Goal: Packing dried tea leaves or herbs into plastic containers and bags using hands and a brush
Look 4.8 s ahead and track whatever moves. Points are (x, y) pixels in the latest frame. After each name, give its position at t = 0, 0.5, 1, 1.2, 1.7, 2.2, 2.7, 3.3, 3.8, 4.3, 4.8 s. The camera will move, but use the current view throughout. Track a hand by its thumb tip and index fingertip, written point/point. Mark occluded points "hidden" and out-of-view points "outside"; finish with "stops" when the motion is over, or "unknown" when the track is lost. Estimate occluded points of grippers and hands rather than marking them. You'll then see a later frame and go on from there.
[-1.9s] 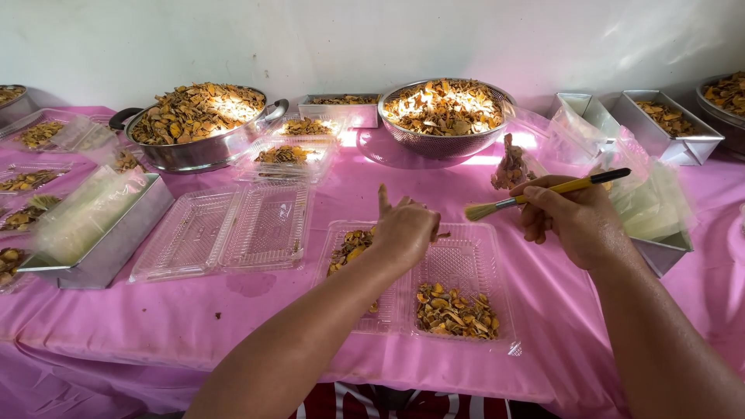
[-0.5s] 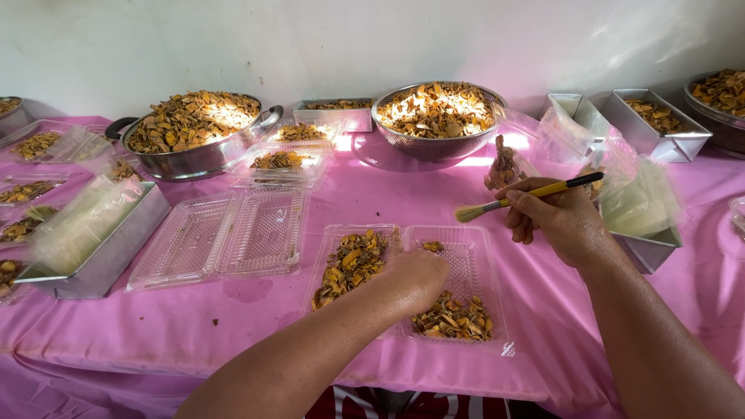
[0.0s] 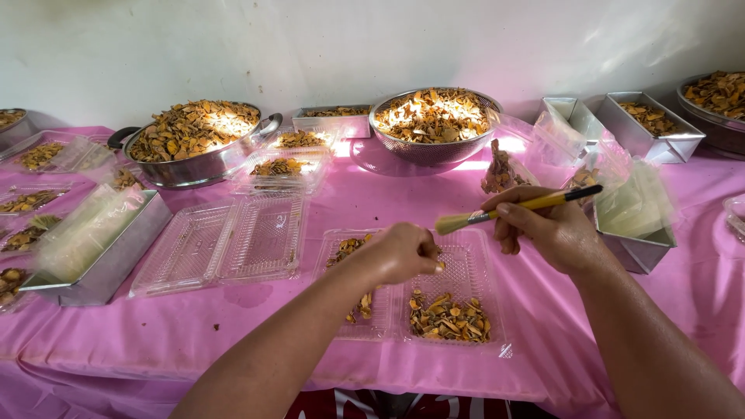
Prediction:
yellow-handled paintbrush: (519, 206) (501, 225) (538, 194) (534, 191) (532, 193) (530, 193) (528, 194) (530, 195) (514, 221) (527, 194) (489, 217)
small dried orange herb slice: (440, 265) (424, 241) (443, 233) (438, 245) (430, 263) (430, 263) hidden hidden hidden hidden hidden
small dried orange herb slice: hidden hidden hidden hidden hidden hidden hidden (432, 284) (421, 227) (442, 236) (453, 252)
left hand: (438, 273)/(434, 268) (426, 243)/(423, 239) (444, 240)/(438, 234) (440, 244)/(441, 238) (430, 318)/(432, 311) (420, 315)/(425, 314) (416, 303)/(429, 312) (411, 285)/(450, 276) (420, 240)/(425, 206) (448, 239)/(450, 233) (423, 252)/(435, 234)
right hand: (495, 210)/(484, 208) (485, 228)/(472, 226) (523, 197)/(503, 188) (515, 195)/(500, 186) (507, 196)/(497, 188) (506, 196)/(495, 190) (508, 196)/(494, 194) (510, 198)/(494, 195) (494, 229)/(479, 224) (509, 196)/(498, 190) (478, 221)/(475, 220)

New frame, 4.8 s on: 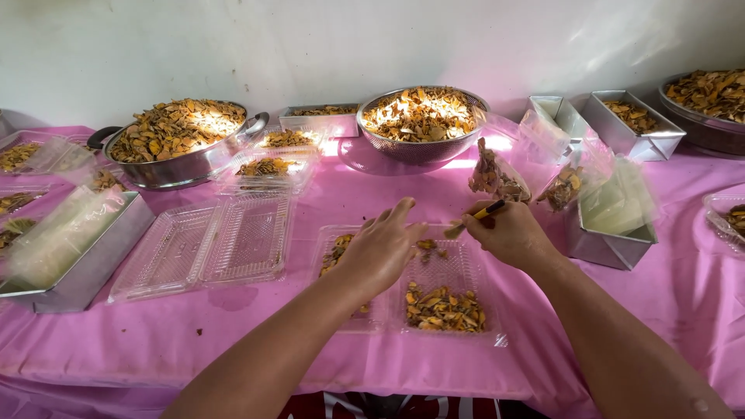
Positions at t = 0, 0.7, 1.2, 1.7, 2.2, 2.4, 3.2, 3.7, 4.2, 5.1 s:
yellow-handled paintbrush: (477, 216) (492, 205) (501, 199) (500, 210) (495, 214) (493, 216) (497, 215) (509, 206) (486, 200) (483, 217)
small dried orange herb slice: hidden hidden hidden hidden hidden hidden hidden hidden (432, 282) (407, 225)
left hand: (411, 253)/(423, 234) (427, 275)/(457, 248) (473, 270)/(462, 254) (437, 294)/(442, 291) (436, 302)/(442, 295) (438, 305)/(445, 300) (428, 256)/(440, 246) (435, 318)/(437, 306) (433, 284)/(444, 279) (409, 220)/(405, 204)
right hand: (466, 221)/(463, 220) (479, 210)/(479, 202) (490, 200)/(486, 193) (486, 210)/(484, 202) (481, 213)/(479, 208) (476, 216)/(473, 209) (478, 210)/(477, 220) (491, 197)/(487, 204) (469, 196)/(471, 202) (463, 212)/(454, 205)

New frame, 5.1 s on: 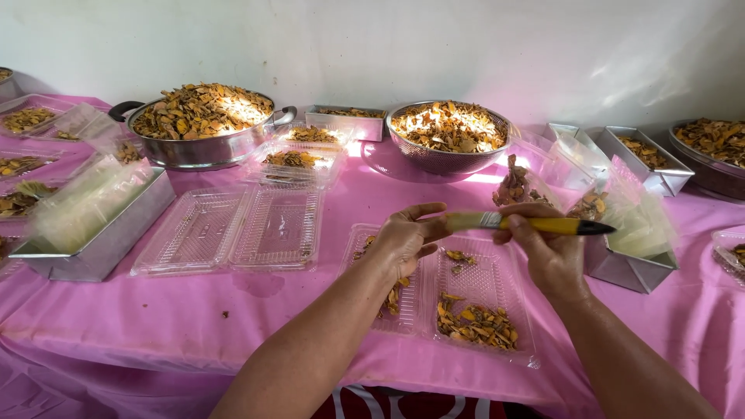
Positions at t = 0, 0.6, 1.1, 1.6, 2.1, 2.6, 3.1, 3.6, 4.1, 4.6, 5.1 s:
yellow-handled paintbrush: (530, 225) (591, 195) (546, 217) (525, 222) (550, 205) (549, 218) (525, 230) (558, 204) (563, 203) (550, 211) (547, 210)
small dried orange herb slice: (443, 227) (467, 247) (470, 259) hidden hidden hidden hidden hidden hidden hidden hidden
small dried orange herb slice: hidden hidden hidden hidden (465, 247) (458, 220) (460, 217) hidden hidden hidden hidden
left hand: (448, 222)/(441, 207) (464, 246)/(466, 242) (459, 262)/(468, 261) (450, 298)/(455, 298) (465, 254)/(470, 236) (460, 229)/(447, 207) (463, 225)/(454, 207) (462, 251)/(471, 247) (468, 314)/(466, 310) (465, 289)/(467, 298) (440, 312)/(454, 325)
right hand: (510, 217)/(500, 210) (572, 189)/(563, 187) (525, 215)/(520, 213) (508, 224)/(507, 222) (537, 197)/(526, 200) (530, 209)/(525, 214) (518, 219)/(514, 224) (538, 196)/(534, 202) (541, 191)/(534, 196) (531, 205)/(524, 211) (526, 204)/(520, 211)

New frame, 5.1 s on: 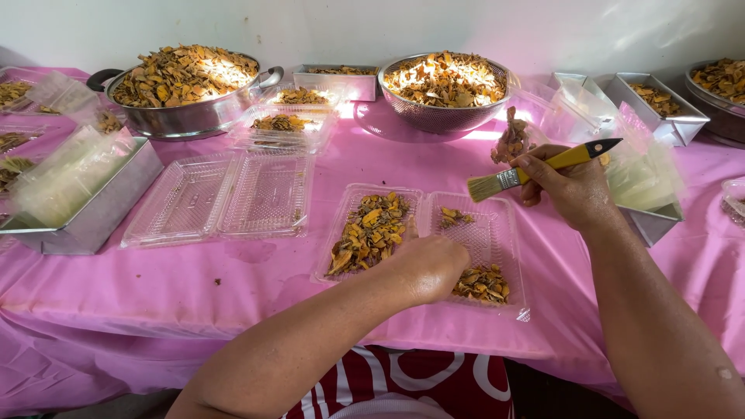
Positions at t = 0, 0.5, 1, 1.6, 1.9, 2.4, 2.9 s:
yellow-handled paintbrush: (544, 165) (570, 159) (539, 169) (546, 169) (545, 169) (537, 173) (537, 175)
small dried orange herb slice: hidden (467, 214) (450, 189) (456, 192) hidden hidden hidden
left hand: (431, 274)/(444, 287) (463, 220)/(466, 201) (450, 200)/(448, 182) (452, 193)/(456, 188) (434, 230)/(453, 224) (443, 260)/(448, 270) (441, 259)/(451, 264)
right hand: (522, 159)/(515, 168) (548, 148)/(532, 148) (516, 163)/(504, 156) (523, 160)/(519, 164) (525, 159)/(522, 164) (515, 168)/(509, 170) (517, 168)/(511, 172)

